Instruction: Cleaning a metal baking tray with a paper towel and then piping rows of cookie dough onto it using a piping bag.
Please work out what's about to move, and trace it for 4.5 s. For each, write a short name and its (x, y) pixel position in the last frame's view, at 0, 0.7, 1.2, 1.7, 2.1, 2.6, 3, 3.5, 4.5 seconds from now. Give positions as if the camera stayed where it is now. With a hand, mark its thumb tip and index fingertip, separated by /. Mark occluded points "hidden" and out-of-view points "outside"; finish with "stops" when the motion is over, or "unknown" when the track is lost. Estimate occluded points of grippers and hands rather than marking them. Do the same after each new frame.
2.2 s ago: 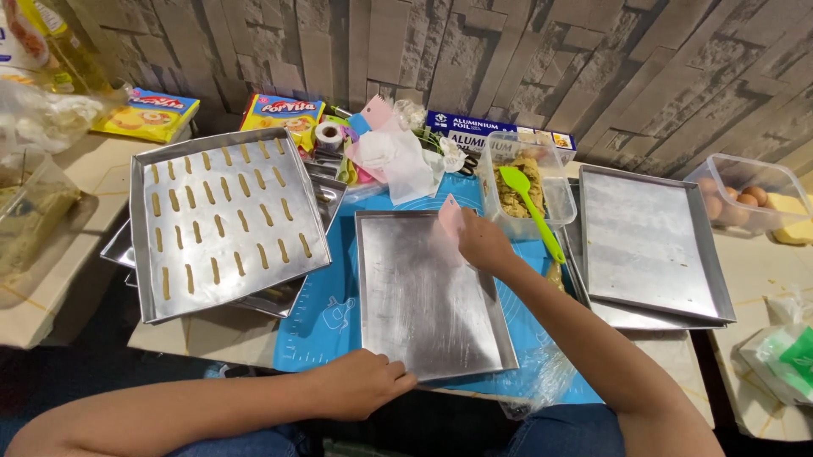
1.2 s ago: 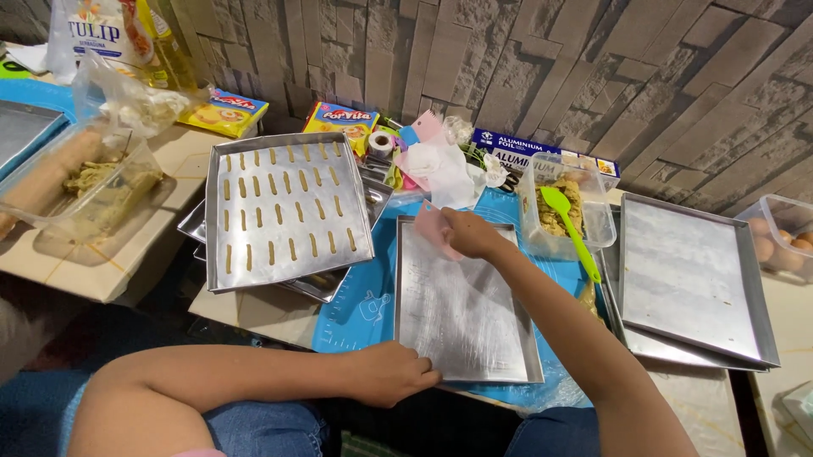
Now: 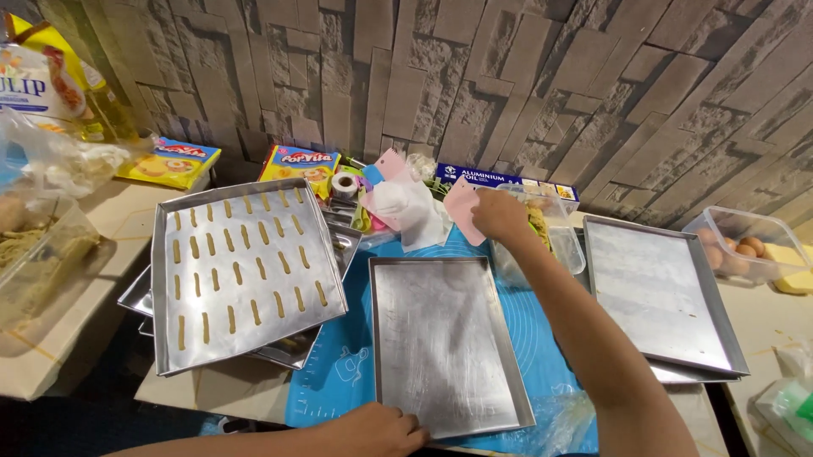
pink plastic dough scraper: (466, 209) (533, 319) (526, 323) (520, 327) (520, 327) (520, 327) (520, 327) (520, 327) (545, 312)
clear piping bag of dough: (567, 406) (567, 406) (567, 406) (584, 390) (592, 386) (579, 371) (539, 378) (410, 385) (419, 388)
left hand: (409, 456)/(423, 437) outside/(406, 450) (382, 452)/(390, 451) outside/(389, 454) (378, 447)/outside outside (480, 390)/(474, 355) (416, 371)/(412, 361) (426, 378)/(408, 348)
right hand: (478, 208)/(477, 197) (549, 320)/(542, 310) (554, 343)/(551, 314) (566, 338)/(578, 347) (566, 333)/(574, 338) (563, 307)/(545, 298) (515, 303)/(501, 291) (525, 316)/(524, 311) (557, 307)/(550, 296)

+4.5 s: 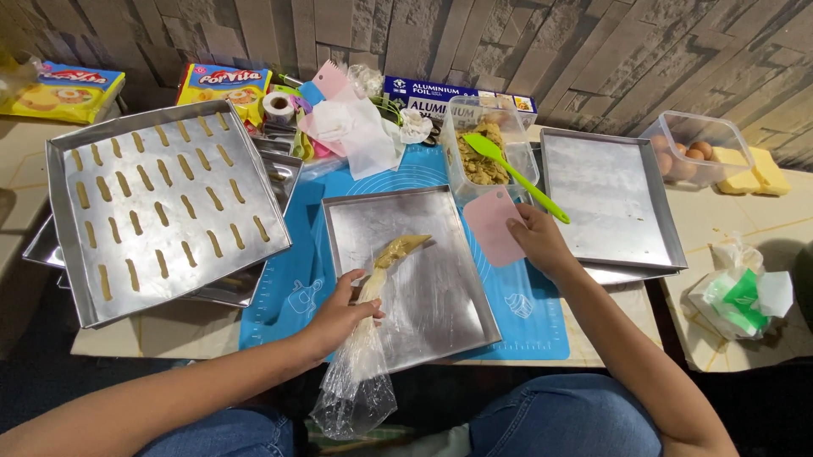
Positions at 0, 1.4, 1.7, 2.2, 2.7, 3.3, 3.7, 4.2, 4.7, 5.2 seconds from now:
pink plastic dough scraper: (495, 227) (365, 296) (379, 263) (367, 303) (369, 278) (380, 292) (372, 266) (505, 213) (496, 257) (507, 265)
clear piping bag of dough: (367, 311) (372, 321) (386, 314) (378, 316) (397, 315) (390, 310) (406, 317) (399, 309) (398, 305) (419, 314)
left hand: (378, 301)/(362, 275) (382, 334)/(387, 345) (389, 325)/(400, 337) (375, 335)/(388, 339) (398, 333)/(398, 351) (384, 333)/(393, 341) (398, 334)/(404, 350) (395, 327)/(400, 326) (384, 309)/(393, 313) (410, 334)/(413, 351)
right hand: (507, 221)/(500, 211) (392, 291)/(386, 296) (407, 268)/(379, 257) (401, 298)/(395, 300) (393, 282)/(386, 278) (403, 293)/(399, 291) (385, 279)/(380, 266) (522, 225)/(519, 223) (477, 242)/(507, 239) (388, 273)/(376, 283)

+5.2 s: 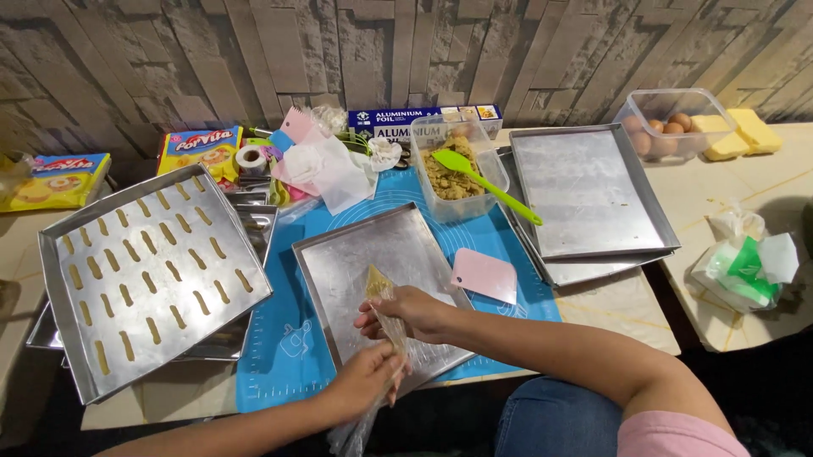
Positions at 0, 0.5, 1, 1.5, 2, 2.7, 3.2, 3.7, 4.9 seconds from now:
shallow metal baking tray: (385, 297) (390, 302) (406, 308) stops
clear piping bag of dough: (391, 340) (472, 291) (487, 300) (454, 330) (474, 310) (456, 332) (459, 314) (420, 305) (422, 327)
left hand: (401, 358)/(407, 374) (336, 453)/(368, 409) (431, 388)/(427, 336) (406, 332)/(412, 306) (402, 330)/(408, 316) (401, 331)/(401, 309) (394, 320)/(403, 324) (380, 327)/(397, 326) (424, 351)/(404, 374)
right hand: (370, 301)/(361, 312) (443, 261)/(428, 255) (449, 252)/(432, 273) (410, 330)/(424, 353) (431, 322)/(423, 316) (410, 311)/(413, 335) (420, 314)/(408, 318) (409, 302)/(400, 305) (398, 281)/(393, 272)

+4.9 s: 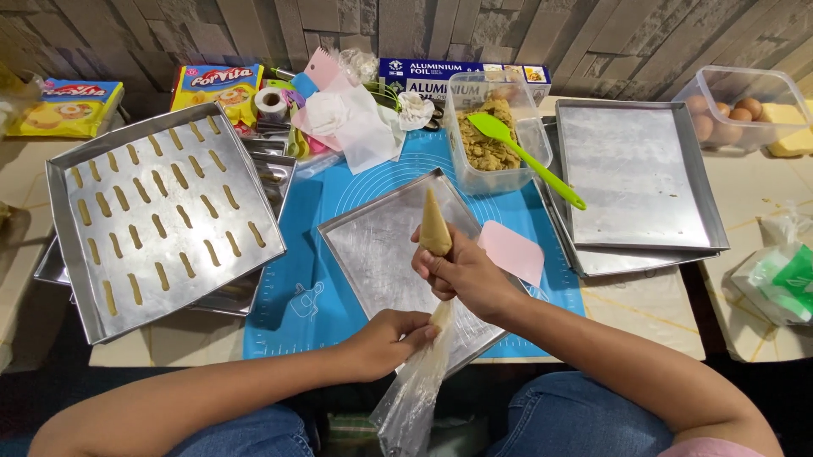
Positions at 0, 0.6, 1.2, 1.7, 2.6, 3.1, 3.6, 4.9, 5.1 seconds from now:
shallow metal baking tray: (422, 274) (425, 279) (452, 281) (450, 273) (455, 278) (455, 279) (459, 286) (444, 301) (444, 301)
clear piping bag of dough: (440, 302) (499, 293) (507, 260) (495, 281) (473, 296) (480, 296) (495, 289) (469, 295) (469, 295)
left hand: (439, 326)/(415, 347) (350, 317)/(365, 325) (400, 366)/(423, 356) (349, 275)/(352, 253) (344, 277)/(360, 260) (350, 288)/(362, 278) (340, 284)/(358, 281) (342, 275)/(343, 259) (344, 272)/(345, 257)
right hand: (420, 252)/(415, 241) (446, 256)/(449, 254) (425, 252)/(444, 249) (424, 277)/(432, 272) (395, 297)/(408, 290) (399, 292)/(409, 287) (417, 276)/(423, 277) (387, 295)/(398, 287) (387, 295)/(396, 287)

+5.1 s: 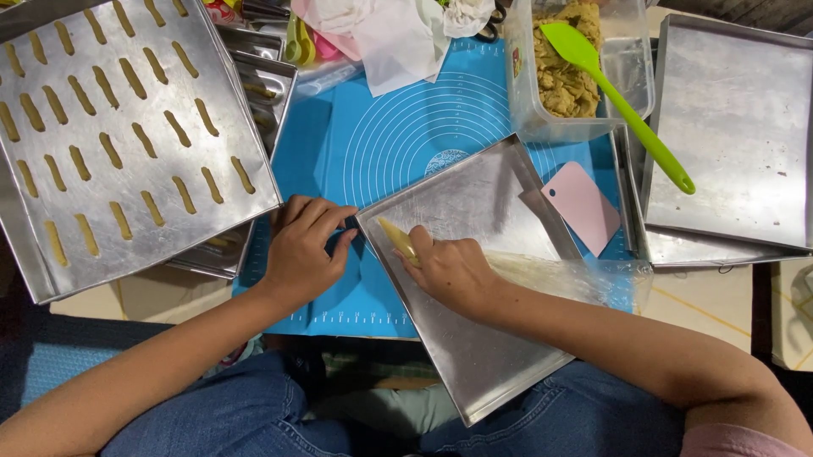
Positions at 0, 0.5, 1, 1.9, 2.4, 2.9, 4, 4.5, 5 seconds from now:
clear piping bag of dough: (506, 270) (501, 270) (502, 270) (503, 272) (503, 273) (505, 274) (508, 280) (629, 263) (592, 284)
left hand: (356, 228)/(359, 211) (355, 227)/(360, 206) (354, 228)/(360, 206) (352, 228)/(358, 207) (351, 229)/(357, 208) (350, 226)/(357, 206) (350, 224)/(355, 205) (334, 222)/(357, 200) (347, 228)/(364, 196)
right hand: (405, 258)/(418, 249) (403, 258)/(417, 250) (405, 257)/(418, 249) (408, 261)/(420, 255) (409, 266)/(421, 258) (413, 270)/(425, 265) (419, 277)/(432, 274) (552, 221)/(555, 226) (474, 262)/(482, 261)

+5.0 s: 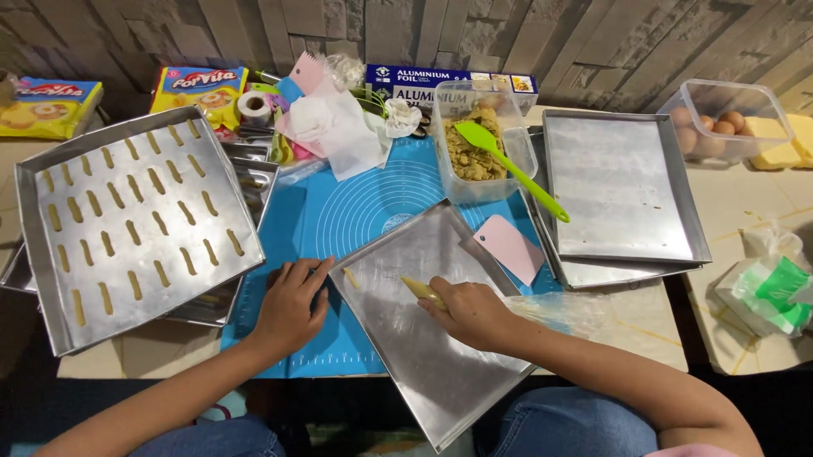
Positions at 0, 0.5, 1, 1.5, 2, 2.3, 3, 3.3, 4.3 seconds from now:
clear piping bag of dough: (521, 310) (493, 307) (495, 312) (490, 299) (468, 302) stops
left hand: (321, 288)/(333, 260) (323, 294)/(325, 257) (319, 303)/(324, 266) (320, 307)/(326, 270) (325, 303)/(328, 267) stops
right hand: (426, 303)/(434, 303) (404, 306)/(414, 305) (408, 307)/(418, 303) (409, 294)/(419, 288) (387, 296)/(398, 292) stops

